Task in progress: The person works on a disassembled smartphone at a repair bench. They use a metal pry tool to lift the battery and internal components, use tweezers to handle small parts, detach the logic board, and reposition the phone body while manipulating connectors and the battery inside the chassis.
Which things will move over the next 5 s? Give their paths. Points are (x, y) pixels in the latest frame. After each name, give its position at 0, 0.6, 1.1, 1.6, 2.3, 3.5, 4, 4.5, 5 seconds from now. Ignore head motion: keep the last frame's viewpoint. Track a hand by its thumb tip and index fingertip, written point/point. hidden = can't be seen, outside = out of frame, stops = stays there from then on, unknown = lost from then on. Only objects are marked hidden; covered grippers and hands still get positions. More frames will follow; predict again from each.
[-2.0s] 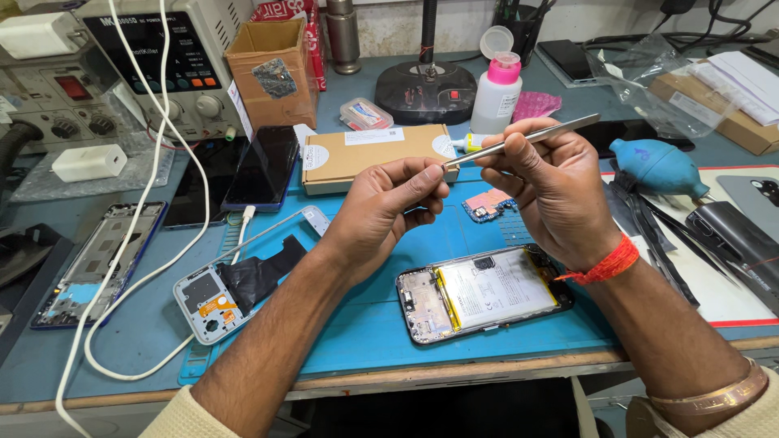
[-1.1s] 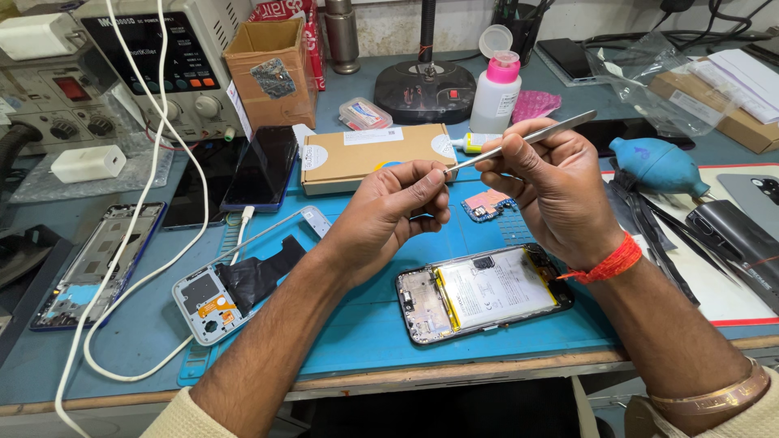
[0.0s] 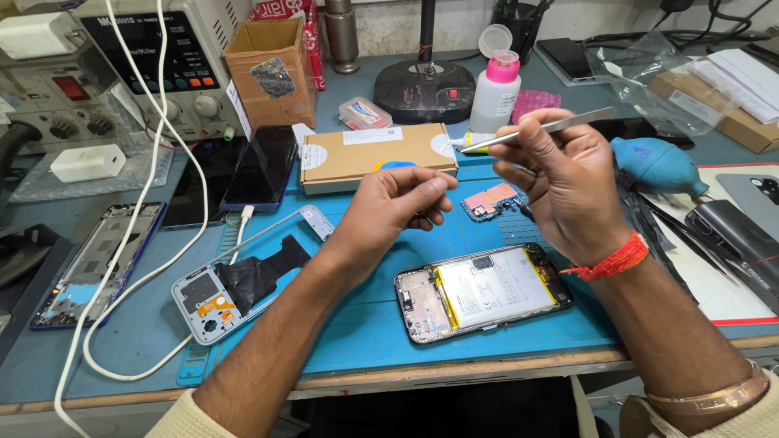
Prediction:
metal tweezers: (538, 130) (562, 120) (562, 119) (558, 121) (495, 212) (471, 214) (488, 199) (504, 183) (507, 234)
left hand: (442, 186)/(456, 191) (499, 216)/(503, 205) (498, 204)/(495, 202) (431, 229)/(424, 224) (390, 316)/(387, 297) (393, 328)/(390, 313) (395, 321)/(389, 300) (393, 322)/(387, 303) (401, 309)/(388, 284)
right hand: (534, 125)/(523, 127) (553, 110)/(547, 113) (552, 108)/(546, 114) (549, 111)/(545, 112) (483, 205)/(464, 236) (451, 233)/(452, 228) (466, 212)/(471, 204) (479, 202)/(478, 189) (490, 247)/(482, 237)

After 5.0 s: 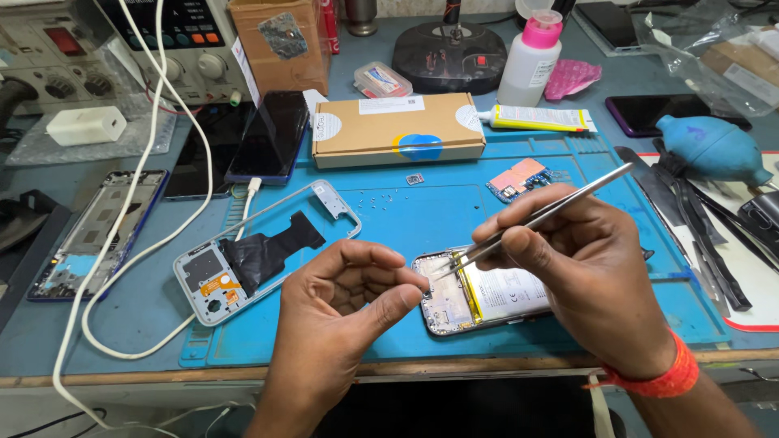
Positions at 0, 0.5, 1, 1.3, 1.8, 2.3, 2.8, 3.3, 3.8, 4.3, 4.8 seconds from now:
metal tweezers: (532, 220) (528, 224) (525, 225) (523, 222) (522, 223) (516, 226) (519, 223) (504, 247) (495, 257) (498, 256) (502, 257)
left hand: (413, 294)/(400, 267) (417, 291)/(404, 266) (422, 291)/(408, 266) (423, 293)/(409, 265) (423, 293)/(414, 267) (429, 295)/(420, 262) (427, 293)/(420, 258) (438, 368)/(424, 240) (430, 340)/(427, 256) stops
right hand: (513, 234)/(504, 222) (516, 238)/(507, 223) (509, 236)/(502, 224) (508, 233)/(500, 225) (509, 230)/(501, 220) (503, 232)/(496, 228) (500, 231)/(494, 226) (477, 259)/(479, 251) (469, 263)/(469, 266) (473, 265)/(475, 266) (476, 268)/(479, 266)

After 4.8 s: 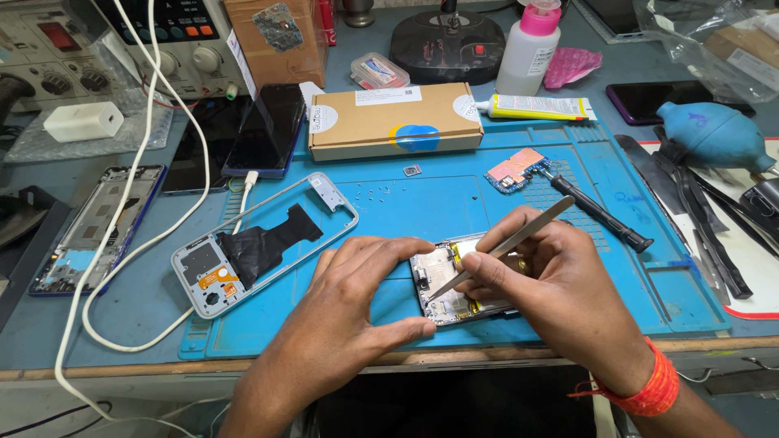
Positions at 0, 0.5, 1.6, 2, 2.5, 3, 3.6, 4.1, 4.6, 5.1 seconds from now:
right hand: (475, 259)/(479, 258) (473, 264)/(477, 260) (474, 263)/(477, 255) (475, 266)/(479, 263) (468, 269)/(474, 260) (468, 271)/(469, 261) (467, 274)/(469, 264) stops

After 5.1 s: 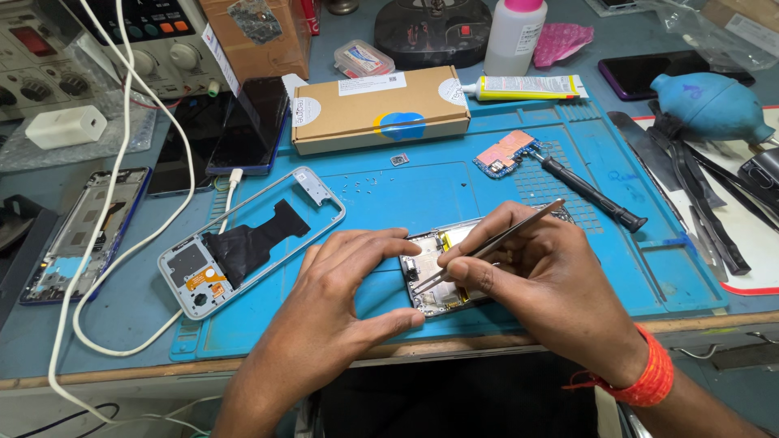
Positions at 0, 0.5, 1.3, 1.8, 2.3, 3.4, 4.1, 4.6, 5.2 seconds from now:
metal tweezers: (489, 246) (492, 245) (492, 254) (496, 242) (502, 240) (504, 239) (504, 236) (492, 238) (489, 238)
left hand: (421, 322)/(411, 255) (421, 322)/(411, 254) (421, 320)/(411, 253) (414, 306)/(405, 277) (411, 298)/(407, 283) (409, 294)/(404, 284) (411, 292)/(406, 280) (401, 293)/(407, 268) (399, 292)/(407, 267)
right hand: (460, 267)/(462, 256) (463, 263)/(467, 254) (459, 276)/(462, 266) (469, 251)/(476, 248) (477, 249)/(481, 244) (480, 246)/(484, 241) (480, 246)/(484, 241) (466, 247)/(472, 244) (463, 248)/(470, 246)

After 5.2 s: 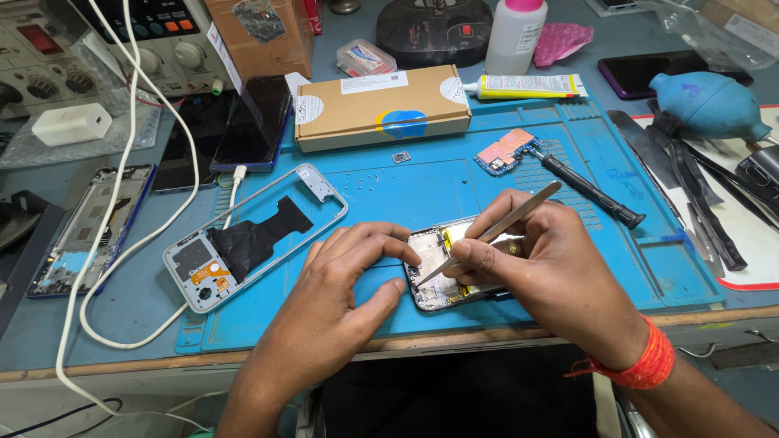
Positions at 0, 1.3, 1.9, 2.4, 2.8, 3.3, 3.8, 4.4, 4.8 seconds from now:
metal tweezers: (489, 235) (499, 262) (501, 273) stops
left hand: (400, 288)/(409, 264) (401, 290)/(407, 265) (403, 291)/(409, 266) (401, 290)/(407, 264) (401, 290)/(408, 267) (399, 290)/(401, 276) (399, 289)/(403, 271) (395, 289)/(402, 271) (409, 310)/(402, 242)
right hand: (464, 245)/(470, 243) (460, 273)/(466, 271) (460, 283)/(468, 274) (463, 284)/(468, 273) (461, 285)/(466, 271) (462, 284)/(470, 270) (462, 286)/(471, 278) stops

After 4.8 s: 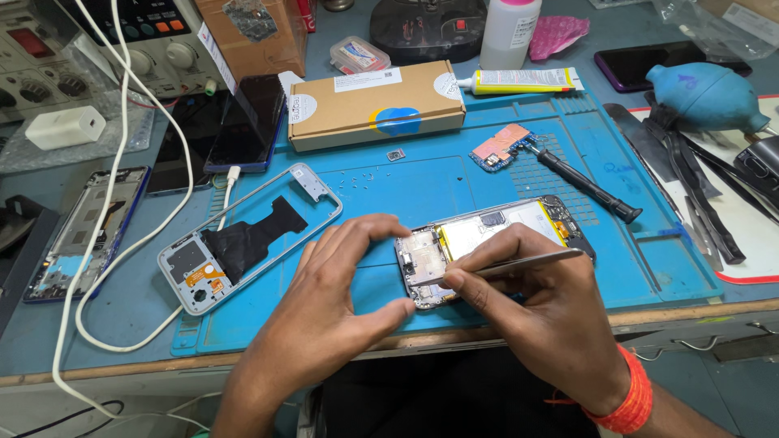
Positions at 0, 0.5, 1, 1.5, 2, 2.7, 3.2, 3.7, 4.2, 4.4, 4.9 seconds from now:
metal tweezers: (495, 269) (514, 285) (499, 287) (497, 282) (494, 282) (494, 279) (497, 282) (522, 274) (639, 236) (732, 161) (592, 157)
left hand: (407, 308)/(399, 240) (416, 313)/(397, 234) (409, 316)/(390, 240) (410, 315)/(392, 244) (410, 315)/(392, 244) (409, 314)/(391, 246) (410, 314)/(392, 245) (412, 311)/(392, 244) (419, 313)/(401, 241) (421, 312)/(406, 251) (427, 315)/(410, 255)
right hand: (457, 280)/(463, 273) (468, 294)/(478, 278) (452, 299)/(464, 286) (454, 294)/(466, 282) (453, 293)/(462, 282) (451, 291)/(460, 279) (453, 293)/(462, 281) (484, 278)/(496, 262) (660, 245)/(683, 189) (732, 134)/(691, 145) (590, 162)/(616, 142)

